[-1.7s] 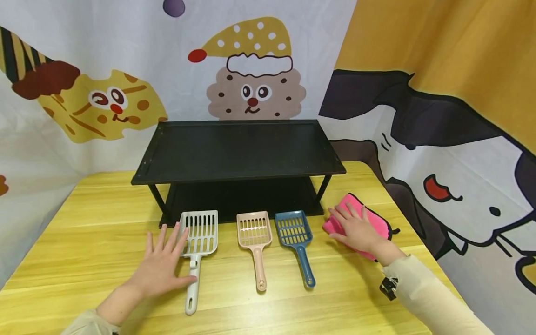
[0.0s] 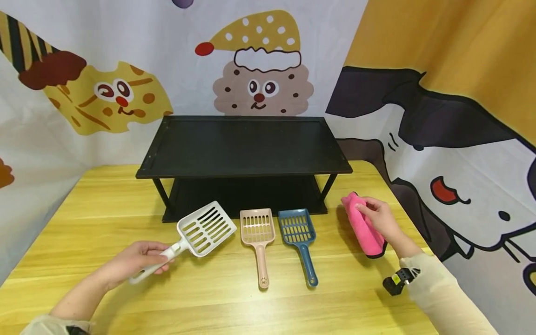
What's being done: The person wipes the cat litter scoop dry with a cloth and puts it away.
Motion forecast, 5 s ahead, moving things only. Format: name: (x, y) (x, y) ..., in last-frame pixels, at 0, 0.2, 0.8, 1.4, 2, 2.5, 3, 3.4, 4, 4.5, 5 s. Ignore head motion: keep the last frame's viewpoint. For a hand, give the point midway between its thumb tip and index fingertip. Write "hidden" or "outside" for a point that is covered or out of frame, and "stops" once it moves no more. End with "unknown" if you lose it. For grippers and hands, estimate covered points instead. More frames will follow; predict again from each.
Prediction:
white litter scoop: (196, 235) (200, 235) (220, 232) (238, 225) (253, 224) (258, 225) (245, 228) (246, 225) (256, 223) (256, 223) (264, 234)
bright pink cloth: (363, 225) (360, 219) (358, 214) (349, 215) (320, 215) (297, 218) (283, 233) (283, 229) (296, 227) (314, 223) (286, 218)
left hand: (170, 255) (172, 251) (189, 241) (208, 233) (222, 231) (232, 231) (235, 232) (233, 227) (231, 228) (224, 228) (237, 234)
right hand: (357, 203) (368, 195) (376, 188) (365, 184) (327, 181) (282, 191) (256, 226) (262, 233) (284, 226) (302, 205) (270, 200)

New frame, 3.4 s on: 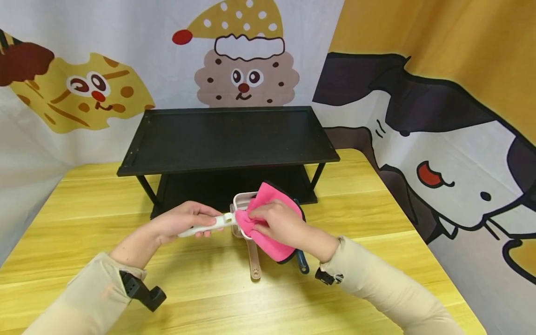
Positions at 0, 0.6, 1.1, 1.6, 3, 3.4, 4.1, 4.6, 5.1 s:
white litter scoop: (234, 220) (244, 217) (244, 217) (252, 227) (233, 206) (230, 203) (231, 207) (235, 221) (236, 227)
bright pink cloth: (271, 221) (284, 219) (301, 214) (272, 210) (284, 208) (263, 213) (274, 206) (287, 201) (268, 209)
left hand: (222, 222) (219, 223) (212, 223) (225, 229) (206, 215) (209, 213) (204, 217) (202, 228) (206, 230)
right hand: (251, 226) (273, 218) (290, 197) (258, 194) (273, 196) (249, 212) (265, 205) (278, 188) (253, 207)

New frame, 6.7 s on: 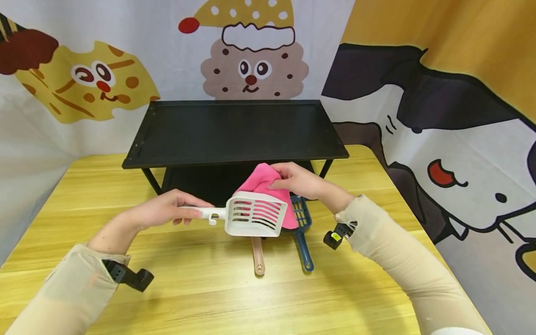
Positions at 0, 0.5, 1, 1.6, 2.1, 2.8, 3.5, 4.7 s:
white litter scoop: (244, 215) (232, 205) (214, 177) (186, 141) (179, 135) (177, 136) (171, 124) (174, 118)
bright pink cloth: (268, 189) (283, 191) (309, 192) (318, 194) (313, 197) (312, 197) (307, 198) (305, 201)
left hand: (209, 215) (196, 208) (174, 189) (157, 164) (156, 156) (142, 179) (166, 174) (235, 233)
right hand: (266, 183) (284, 177) (313, 177) (324, 180) (318, 183) (316, 183) (313, 185) (311, 185)

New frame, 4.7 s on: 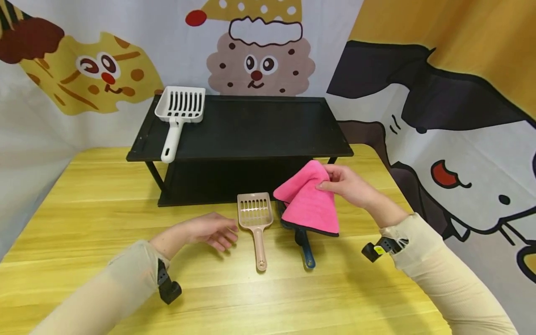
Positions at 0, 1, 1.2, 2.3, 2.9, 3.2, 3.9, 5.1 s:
pale pink litter scoop: (255, 220) (245, 218) (244, 218) (248, 201) (250, 190) (249, 195) (249, 200) (252, 214)
bright pink cloth: (309, 198) (306, 196) (305, 196) (299, 184) (284, 204) (287, 204) (297, 202) (283, 207)
left hand: (237, 229) (237, 232) (230, 229) (227, 209) (238, 205) (237, 206) (227, 206) (227, 216)
right hand: (315, 183) (310, 179) (310, 175) (302, 166) (256, 208) (261, 212) (286, 189) (269, 192)

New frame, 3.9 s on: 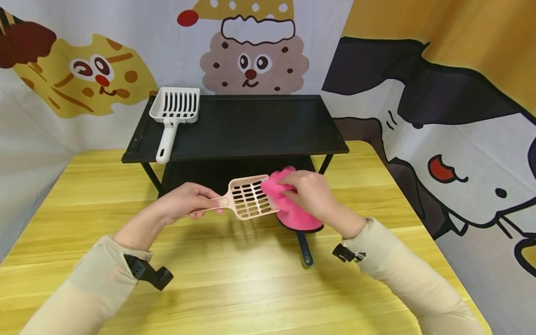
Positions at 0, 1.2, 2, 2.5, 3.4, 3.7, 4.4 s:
pale pink litter scoop: (244, 199) (247, 213) (233, 199) (235, 199) (235, 211) (241, 222) (242, 219)
bright pink cloth: (292, 200) (279, 205) (266, 210) (267, 207) (282, 195) (264, 197) (272, 200)
left hand: (223, 206) (223, 215) (214, 205) (217, 204) (209, 213) (218, 217) (217, 215)
right hand: (281, 188) (265, 191) (250, 195) (253, 192) (275, 175) (252, 188) (258, 196)

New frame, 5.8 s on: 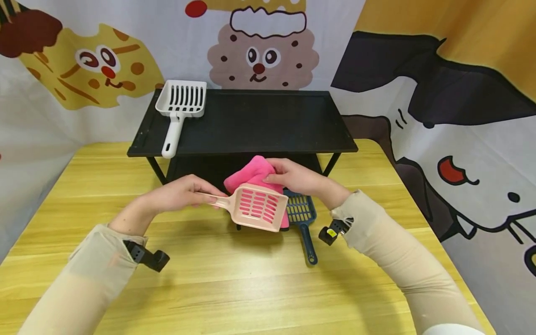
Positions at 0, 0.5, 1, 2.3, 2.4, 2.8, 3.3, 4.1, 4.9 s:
pale pink litter scoop: (250, 206) (245, 203) (241, 199) (242, 146) (241, 142) (237, 131) (239, 132) (234, 120) (235, 109)
bright pink cloth: (257, 181) (268, 184) (277, 186) (322, 188) (322, 188) (324, 187) stops
left hand: (222, 201) (219, 200) (214, 198) (217, 162) (218, 157) (224, 144) (219, 158) (234, 160) (237, 150)
right hand: (260, 178) (268, 175) (276, 173) (333, 169) (333, 170) (334, 169) (337, 168) stops

